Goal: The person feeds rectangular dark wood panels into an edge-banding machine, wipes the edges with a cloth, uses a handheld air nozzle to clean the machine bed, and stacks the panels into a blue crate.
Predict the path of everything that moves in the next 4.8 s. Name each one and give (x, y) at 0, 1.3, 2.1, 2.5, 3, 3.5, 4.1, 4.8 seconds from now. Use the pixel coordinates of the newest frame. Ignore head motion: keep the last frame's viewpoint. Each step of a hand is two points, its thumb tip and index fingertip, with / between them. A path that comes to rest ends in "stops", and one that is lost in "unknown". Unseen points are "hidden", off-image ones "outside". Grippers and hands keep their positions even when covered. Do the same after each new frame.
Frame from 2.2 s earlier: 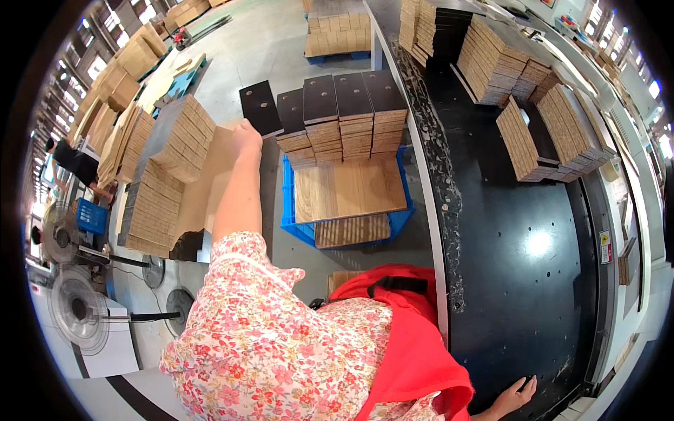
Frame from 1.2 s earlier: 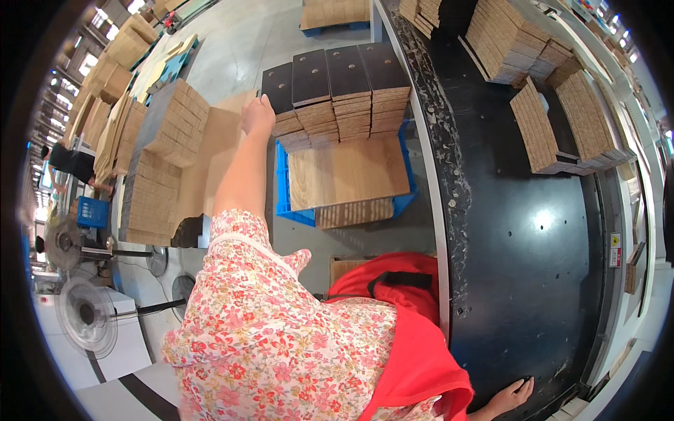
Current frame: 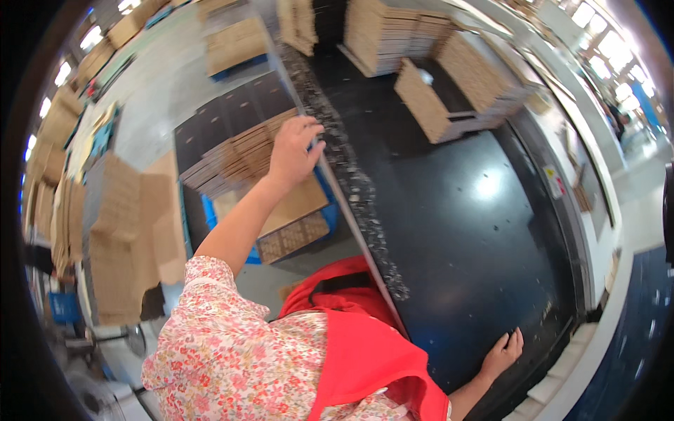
plain dark rectangular wood panel: (440, 92) (423, 76) (435, 78) (481, 169) (478, 228) (485, 231) (505, 283) (493, 308)
left hand: (320, 148)/(320, 130) (423, 96)/(406, 90) (419, 88)/(418, 92) (443, 163)/(447, 160) (455, 200)/(456, 201) (461, 215)/(462, 202) (468, 276)/(491, 262) (453, 287)/(470, 293)

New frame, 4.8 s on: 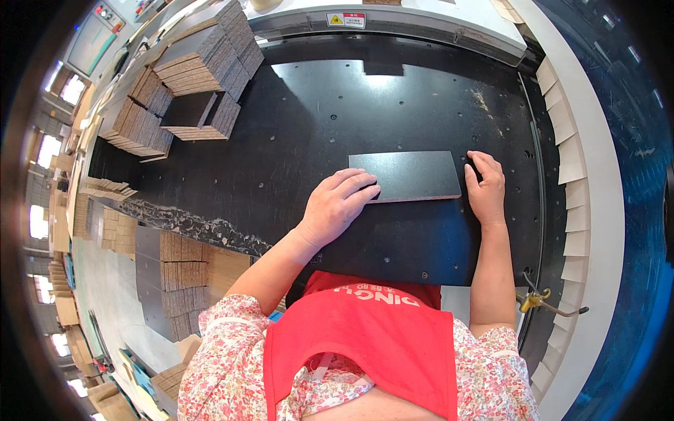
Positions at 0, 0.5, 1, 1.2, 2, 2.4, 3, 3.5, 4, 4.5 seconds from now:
plain dark rectangular wood panel: (404, 176) (405, 176) (404, 177) (403, 177) (406, 174) (405, 172) (406, 167) (396, 147) (414, 154) (422, 155)
left hand: (360, 199)/(375, 188) (360, 200)/(374, 186) (359, 201)/(374, 187) (358, 202)/(373, 188) (361, 201)/(376, 185) (362, 198)/(376, 183) (365, 194)/(374, 175) (376, 162)/(370, 141) (399, 197)/(391, 163) (428, 239)/(444, 216)
right hand: (468, 167)/(470, 155) (468, 167)/(470, 155) (468, 169)/(469, 156) (468, 169)/(470, 157) (472, 170)/(472, 159) (473, 169)/(472, 158) (473, 165)/(473, 155) (479, 163)/(476, 160) (448, 168)/(445, 168) (445, 170)/(436, 163)

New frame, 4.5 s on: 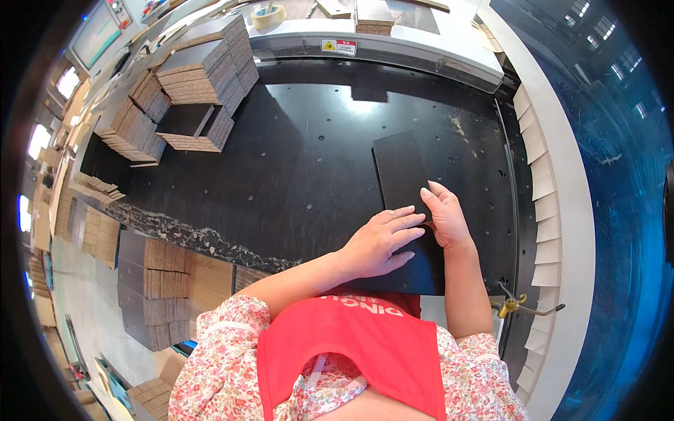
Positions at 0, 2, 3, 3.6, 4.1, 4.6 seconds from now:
plain dark rectangular wood panel: (401, 175) (424, 166) (424, 165) (424, 165) hidden hidden
left hand: (406, 253)/(421, 230) (358, 209)/(359, 197) unknown
right hand: (422, 189)/(414, 183) (439, 187)/(438, 179) stops

